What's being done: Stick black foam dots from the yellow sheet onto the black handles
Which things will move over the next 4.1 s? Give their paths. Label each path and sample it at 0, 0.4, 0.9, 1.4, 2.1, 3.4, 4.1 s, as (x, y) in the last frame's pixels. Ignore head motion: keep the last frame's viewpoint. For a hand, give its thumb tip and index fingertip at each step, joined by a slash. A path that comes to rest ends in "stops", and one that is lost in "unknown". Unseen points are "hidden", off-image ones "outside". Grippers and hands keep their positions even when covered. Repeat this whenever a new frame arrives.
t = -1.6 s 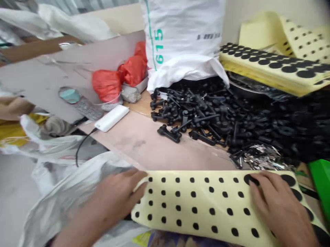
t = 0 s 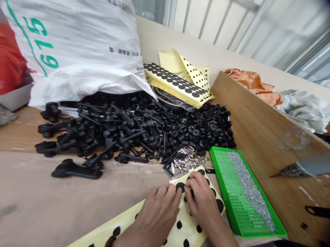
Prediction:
yellow sheet of black foam dots: (144, 225) (143, 224) (151, 245) stops
black plastic handle: (131, 158) (131, 158) (123, 179) (140, 182) (148, 189) (168, 202) (166, 203)
black foam dot: (180, 187) (179, 190) (182, 199) (188, 190) (193, 190) (179, 200) (177, 200)
left hand: (178, 204)/(180, 191) (170, 209)/(174, 202) (131, 169)/(129, 173) (135, 184)/(144, 173) (145, 191)/(148, 193) (161, 212)/(179, 194) (163, 213)/(178, 192)
right hand: (190, 186)/(187, 192) (186, 196)/(185, 204) (189, 197)/(191, 204) (196, 190)/(199, 198) (199, 190)/(203, 197) (186, 198)/(191, 206) (184, 200)/(188, 206)

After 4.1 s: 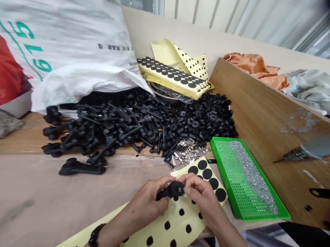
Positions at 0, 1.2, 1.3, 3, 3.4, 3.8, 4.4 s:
yellow sheet of black foam dots: (154, 230) (154, 230) (154, 230) (141, 216) (147, 211) stops
left hand: (165, 201)/(179, 181) (176, 191)/(179, 190) (175, 192)/(178, 189) unknown
right hand: (184, 188)/(188, 194) (183, 194)/(187, 198) (183, 194)/(187, 199) (199, 186)/(196, 180) (203, 184)/(198, 180) (203, 186)/(197, 187) (200, 186)/(201, 195)

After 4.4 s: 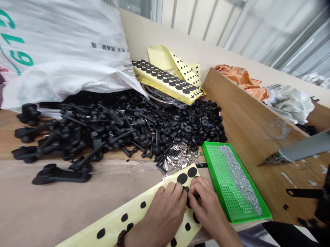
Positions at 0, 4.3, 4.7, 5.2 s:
yellow sheet of black foam dots: (136, 221) (142, 230) stops
black plastic handle: hidden (146, 134) (159, 187) (166, 202)
black foam dot: (188, 193) hidden (199, 184) (180, 192)
left hand: (180, 205)/(183, 199) (153, 138)/(154, 124) (164, 171)/(165, 170) (176, 194)/(180, 185)

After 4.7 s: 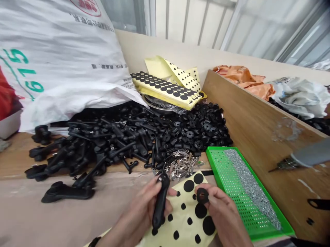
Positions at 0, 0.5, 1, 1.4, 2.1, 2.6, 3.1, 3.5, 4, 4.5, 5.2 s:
black plastic handle: (161, 200) (168, 217) (168, 218) (168, 219) (168, 219) (168, 220) (169, 221) (168, 221) (168, 220) (169, 212) (166, 217)
black foam dot: (203, 196) (183, 205) (182, 206) (182, 206) (182, 207) (182, 208) (183, 208) (182, 208) (181, 208) (180, 205) (176, 212)
left hand: (165, 183)/(167, 181) (178, 208)/(183, 197) (173, 201)/(179, 196) (177, 201)/(182, 199) (176, 201)/(183, 198) (176, 201)/(184, 201) (175, 204)/(183, 199) (175, 202)/(184, 208) (182, 208)/(186, 208) (180, 204)/(181, 205) (181, 211)/(180, 209)
right hand: (208, 195)/(208, 202) (191, 206)/(195, 213) (191, 205)/(195, 212) (190, 206)/(194, 213) (190, 206)/(194, 213) (189, 207)/(194, 213) (190, 205)/(195, 212) (189, 206)/(195, 212) (189, 207)/(193, 213) (189, 207)/(190, 215) (183, 211)/(173, 203)

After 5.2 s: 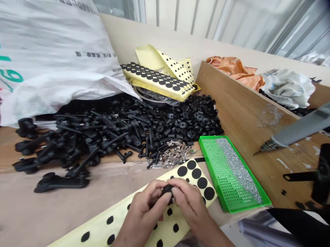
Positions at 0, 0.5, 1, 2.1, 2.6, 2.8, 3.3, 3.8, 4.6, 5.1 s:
yellow sheet of black foam dots: (133, 221) (138, 218) (128, 224) (128, 219) (117, 228) (125, 237) stops
black plastic handle: (61, 183) (61, 183) (61, 183) (61, 183) (61, 183) (61, 183) (105, 179) (131, 189) (152, 183) (162, 194)
black foam dot: hidden (191, 191) (191, 191) (186, 194) (183, 198) (185, 205) (186, 201) (189, 198) (179, 195) (173, 195)
right hand: (175, 190)/(166, 185) (195, 198)/(189, 192) (193, 193)/(186, 188) (193, 192)/(188, 193) (189, 200)/(191, 210) (190, 204)/(191, 213) (192, 197)/(196, 204) (196, 193)/(199, 202) (186, 192)/(188, 197) (179, 192)/(182, 196)

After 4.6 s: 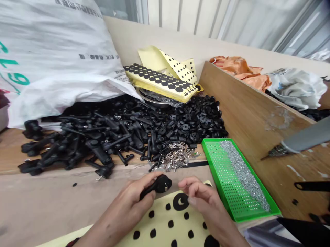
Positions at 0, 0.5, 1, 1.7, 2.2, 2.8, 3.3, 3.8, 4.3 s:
black plastic handle: (154, 188) (163, 200) (161, 203) (161, 205) (161, 207) (160, 209) (160, 209) (159, 205) (159, 198)
black foam dot: (181, 201) (174, 200) (173, 201) (173, 203) (173, 204) (172, 204) (172, 204) (169, 201) (169, 193)
left hand: (155, 192)/(168, 178) (160, 208)/(178, 193) (161, 211)/(179, 192) (161, 213)/(179, 194) (157, 216)/(177, 197) (157, 218)/(179, 198) (161, 214)/(177, 201) (168, 201)/(175, 194) (166, 197)/(169, 190)
right hand: (188, 199)/(191, 204) (181, 199)/(184, 203) (181, 200)/(184, 204) (181, 202)/(184, 206) (181, 202)/(184, 205) (179, 203)/(184, 207) (179, 203)/(183, 207) (176, 202)/(179, 207) (188, 190)/(183, 191)

